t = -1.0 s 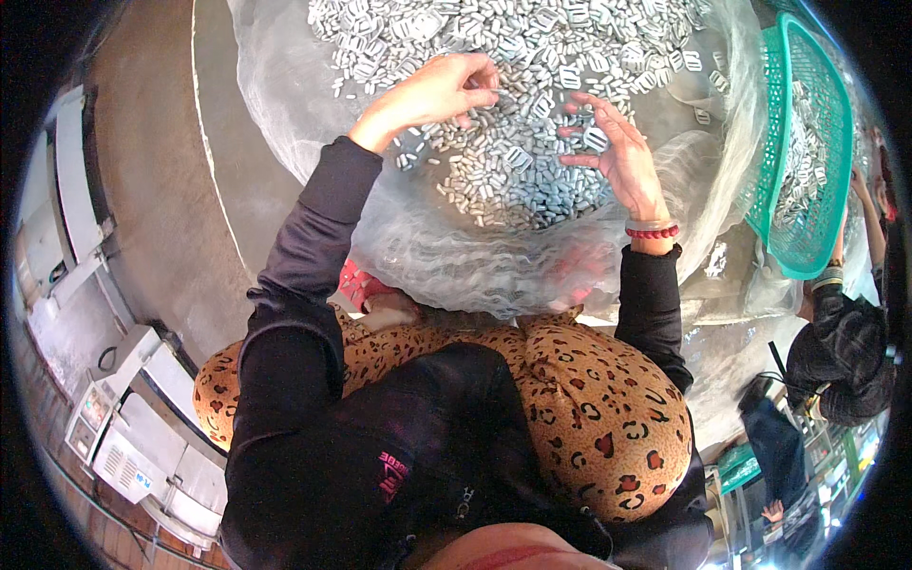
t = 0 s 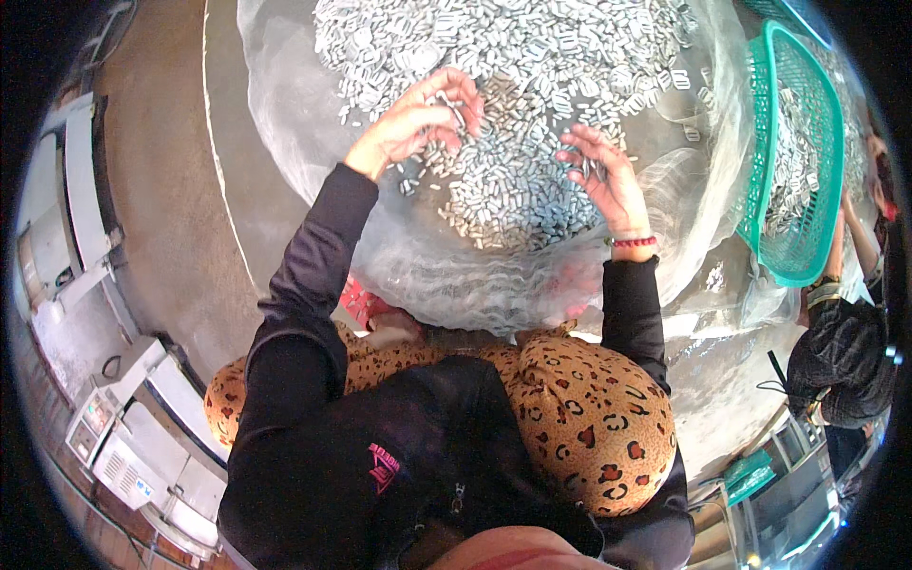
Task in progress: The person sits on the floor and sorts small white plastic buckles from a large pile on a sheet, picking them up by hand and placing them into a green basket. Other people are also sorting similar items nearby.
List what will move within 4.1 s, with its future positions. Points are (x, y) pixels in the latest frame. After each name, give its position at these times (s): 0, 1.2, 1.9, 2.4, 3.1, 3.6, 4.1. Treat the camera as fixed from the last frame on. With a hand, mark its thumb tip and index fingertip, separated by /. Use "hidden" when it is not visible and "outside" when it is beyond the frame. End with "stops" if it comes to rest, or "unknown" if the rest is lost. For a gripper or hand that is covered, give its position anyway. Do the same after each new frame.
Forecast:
handful of white plastic buckles: hidden hidden hidden hidden hidden (434, 98) (485, 99)
small white plastic buckle: hidden hidden hidden hidden hidden (599, 156) (696, 158)
left hand: (467, 120)/(475, 110) (640, 189)/(650, 168) (398, 67)/(362, 64) (556, 112)/(571, 116) (537, 133)/(530, 123) (453, 99)/(436, 91) (468, 57)/(497, 83)
right hand: (588, 141)/(574, 130) (620, 158)/(619, 136) (553, 62)/(587, 16) (577, 140)/(595, 112) (603, 146)/(604, 135) (591, 162)/(602, 132) (704, 143)/(704, 132)

